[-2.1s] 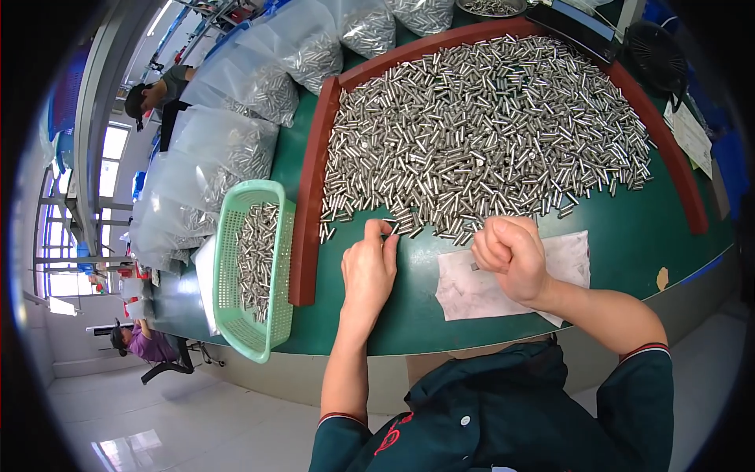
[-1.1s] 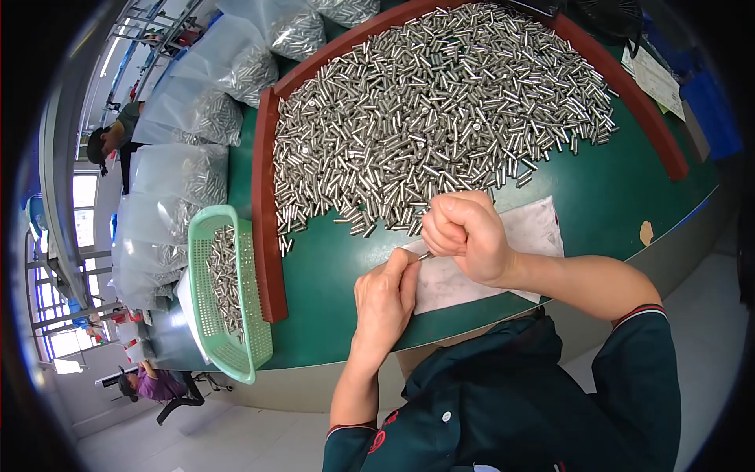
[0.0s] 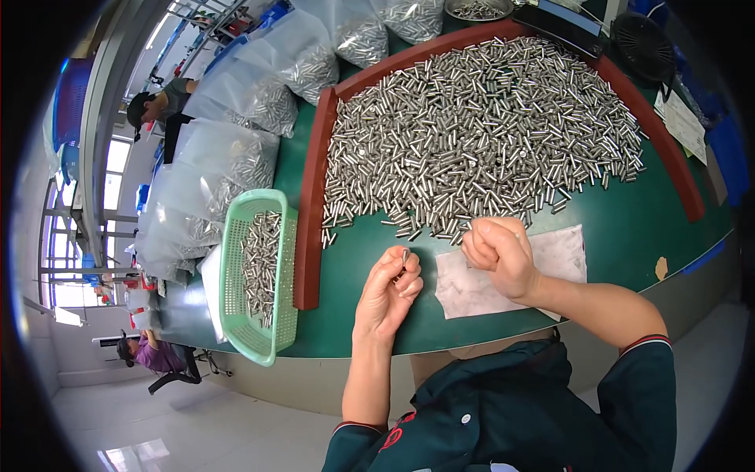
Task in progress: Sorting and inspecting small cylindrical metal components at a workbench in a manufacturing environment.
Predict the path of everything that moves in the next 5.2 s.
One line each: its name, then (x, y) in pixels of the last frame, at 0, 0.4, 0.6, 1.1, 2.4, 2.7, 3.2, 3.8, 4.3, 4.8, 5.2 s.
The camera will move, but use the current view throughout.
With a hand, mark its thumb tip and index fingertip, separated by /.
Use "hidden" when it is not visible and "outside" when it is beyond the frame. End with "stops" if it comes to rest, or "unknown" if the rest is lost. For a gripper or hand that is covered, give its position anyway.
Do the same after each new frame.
small metal hand tool: (470, 263) (468, 264) (469, 263) (469, 261) hidden hidden hidden hidden hidden hidden (475, 248)
small steel cylinder: hidden hidden hidden hidden (466, 268) (464, 269) (439, 263) (405, 254) hidden hidden hidden
left hand: (393, 261)/(398, 257) (392, 255)/(405, 248) (266, 281)/(276, 270) (325, 243)/(320, 240) (457, 275)/(453, 273) (458, 274)/(454, 274) (453, 279)/(449, 273) (392, 240)/(411, 243) (430, 244)/(428, 242) (459, 277)/(457, 276) (457, 270)/(454, 266)

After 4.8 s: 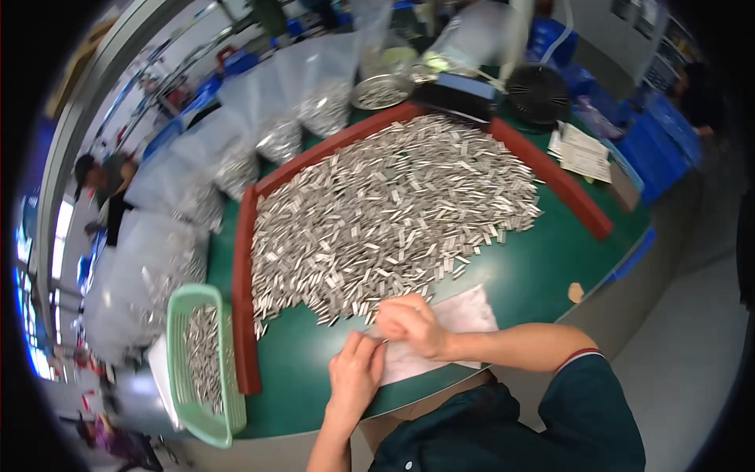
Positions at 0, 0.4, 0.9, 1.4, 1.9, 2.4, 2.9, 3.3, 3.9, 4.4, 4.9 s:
small steel cylinder: hidden hidden hidden hidden hidden hidden (379, 332) (382, 333) (383, 333) (369, 337) (352, 340)
left hand: (378, 347)/(375, 347) (374, 342)/(371, 339) (377, 345)/(374, 343) (377, 343)/(374, 341) (365, 350)/(362, 341) (327, 338)/(331, 342) (370, 340)/(365, 339) (376, 341)/(372, 340) (376, 341)/(373, 342) (377, 338)/(373, 341) (343, 344)/(345, 336)
right hand: (382, 309)/(402, 329) (395, 270)/(412, 305) (396, 283)/(410, 311) (393, 292)/(410, 317) (391, 299)/(409, 323) (391, 291)/(409, 318) (395, 284)/(410, 312) (398, 279)/(413, 306) (393, 288)/(409, 313) (382, 312)/(405, 329) (391, 297)/(408, 319)

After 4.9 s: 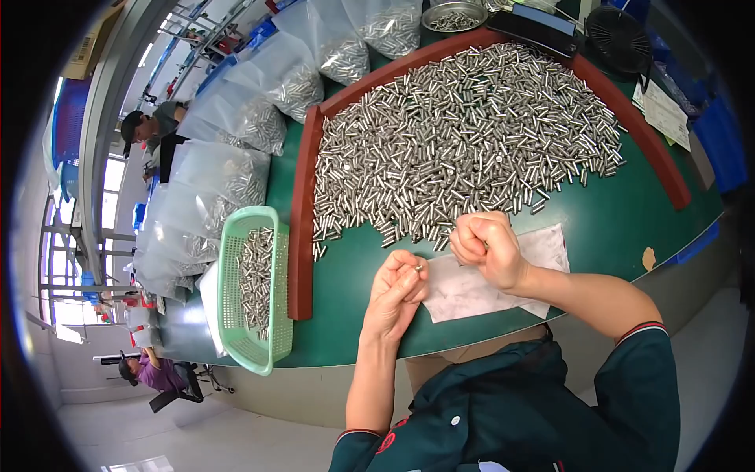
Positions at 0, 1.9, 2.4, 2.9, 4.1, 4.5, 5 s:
small steel cylinder: hidden hidden hidden hidden (398, 237) (449, 275) (452, 273)
left hand: (409, 270)/(411, 262) (441, 278)/(437, 276) (441, 275)/(437, 273) (445, 276)/(442, 274) (398, 242)/(390, 242) (442, 282)/(438, 278) (445, 280)/(442, 278)

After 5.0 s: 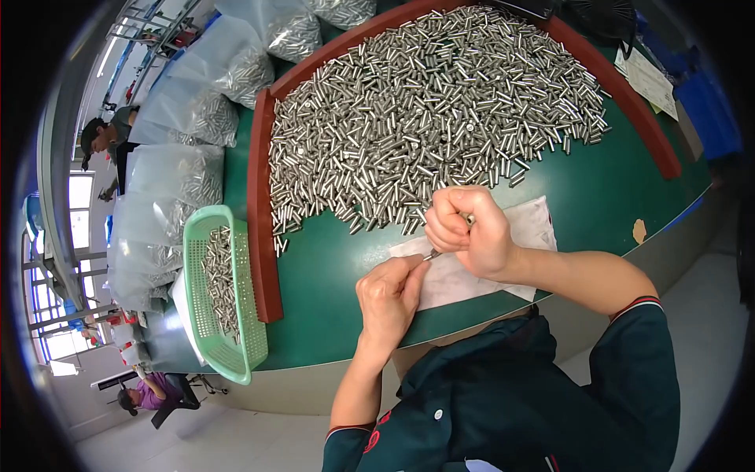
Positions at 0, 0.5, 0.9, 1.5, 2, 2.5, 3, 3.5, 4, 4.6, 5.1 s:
small steel cylinder: (427, 258) (426, 258) (423, 256) (350, 267) hidden hidden hidden hidden hidden hidden hidden
small steel cylinder: hidden hidden hidden hidden (390, 236) (421, 253) (420, 252) (376, 247) hidden hidden hidden
small steel cylinder: hidden hidden hidden hidden hidden hidden hidden hidden (358, 228) (422, 253) (416, 254)
left hand: (420, 266)/(416, 264) (421, 265)/(416, 265) (414, 263)/(410, 265) (342, 247)/(359, 251) (384, 246)/(379, 244) (411, 263)/(406, 257) (412, 261)/(406, 257) (367, 249)/(378, 241) (357, 237)/(353, 239) (414, 275)/(417, 263) (406, 261)/(401, 258)
right hand: (449, 194)/(465, 230) (443, 207)/(462, 240) (437, 220)/(457, 249) unknown

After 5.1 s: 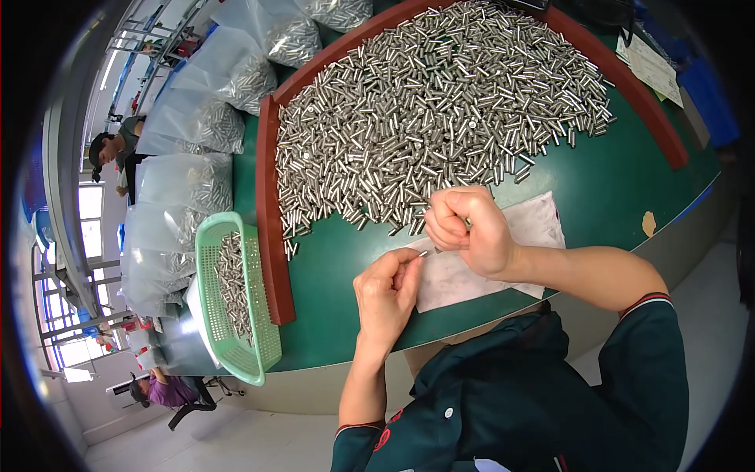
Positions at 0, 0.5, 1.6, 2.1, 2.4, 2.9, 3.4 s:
small steel cylinder: (423, 254) (428, 253) (392, 256) (385, 252) hidden hidden hidden
small steel cylinder: hidden hidden hidden hidden hidden (376, 224) (422, 258)
left hand: (414, 261)/(409, 258) (420, 261)/(416, 258) (387, 257)/(393, 256) (374, 252)/(387, 239) (337, 245)/(351, 258) (372, 232)/(366, 230) (415, 273)/(404, 262)

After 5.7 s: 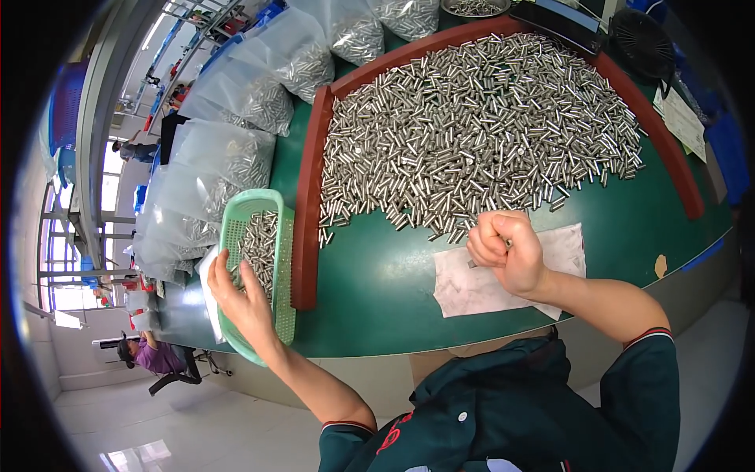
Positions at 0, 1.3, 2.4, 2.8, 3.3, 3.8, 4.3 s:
small steel cylinder: hidden (389, 236) (414, 243) (421, 248) (456, 271) stops
left hand: (233, 265)/(222, 254) (387, 242)/(381, 232) (405, 247)/(416, 236) (414, 253)/(423, 243) (448, 276)/(448, 270) (456, 279)/(454, 269) (453, 275)/(448, 267)
right hand: (491, 223)/(504, 252) (486, 218)/(500, 249) (499, 213)/(511, 244) (501, 210)/(513, 244) (491, 214)/(503, 247) (490, 220)/(503, 253) (487, 222)/(500, 254)

